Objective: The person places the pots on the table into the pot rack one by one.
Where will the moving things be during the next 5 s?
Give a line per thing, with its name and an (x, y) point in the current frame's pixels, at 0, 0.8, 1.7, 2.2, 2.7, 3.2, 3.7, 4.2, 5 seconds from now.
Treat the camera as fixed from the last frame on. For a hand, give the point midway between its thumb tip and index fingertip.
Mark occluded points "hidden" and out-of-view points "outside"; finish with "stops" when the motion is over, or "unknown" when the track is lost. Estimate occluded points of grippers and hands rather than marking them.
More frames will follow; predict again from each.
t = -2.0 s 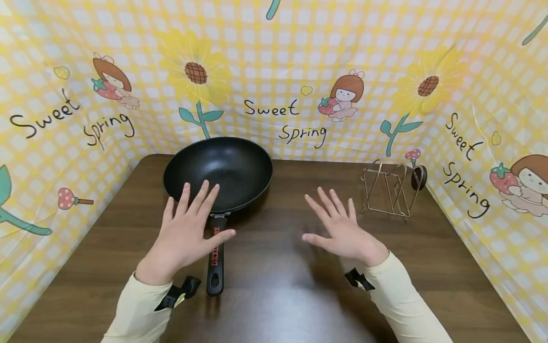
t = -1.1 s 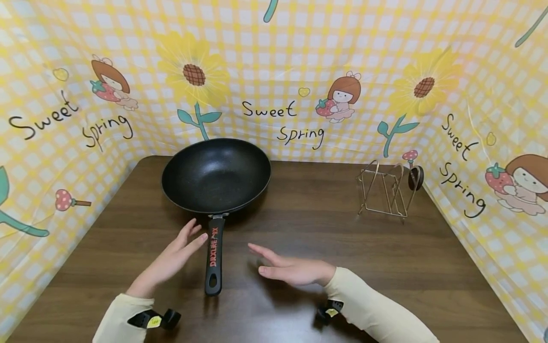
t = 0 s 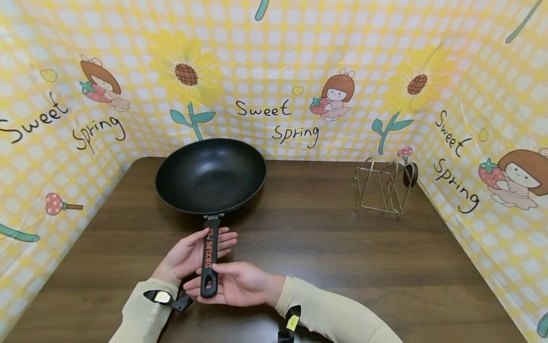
black wok with long handle: (211, 185) (212, 185) (210, 183) (198, 174) (195, 167) (190, 164) (207, 163) (234, 158) (257, 140)
left hand: (211, 227) (209, 230) (222, 226) (227, 226) (234, 226) (242, 227) (257, 232) (274, 238) (297, 227)
right hand: (194, 269) (195, 267) (218, 268) (237, 265) (245, 264) (248, 263) (259, 270) (278, 278) (302, 275)

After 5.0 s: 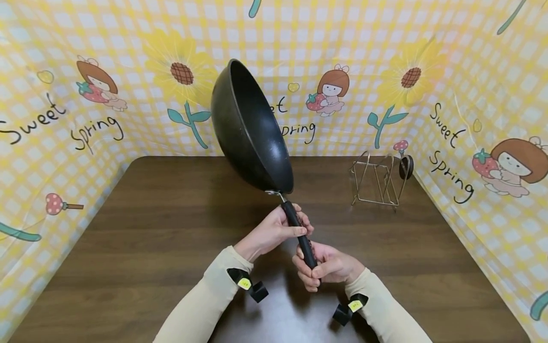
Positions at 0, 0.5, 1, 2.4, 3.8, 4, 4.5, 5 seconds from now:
black wok with long handle: (253, 136) (268, 133) (285, 130) (360, 114) (413, 108) (410, 114) (406, 122) (411, 126)
left hand: (294, 221) (303, 220) (316, 217) (361, 221) (385, 221) (384, 221) (387, 222) (391, 225)
right hand: (300, 267) (306, 263) (317, 259) (350, 253) (365, 250) (365, 249) (369, 250) (375, 251)

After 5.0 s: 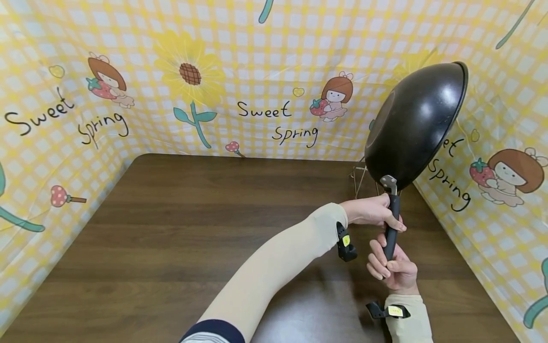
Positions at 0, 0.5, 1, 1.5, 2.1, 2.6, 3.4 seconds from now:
black wok with long handle: (412, 132) (408, 138) (409, 144) (397, 155) (399, 160) stops
left hand: (391, 228) (388, 229) (388, 231) (379, 233) (379, 232) (379, 228) (377, 228)
right hand: (374, 253) (373, 256) (371, 256) (365, 257) stops

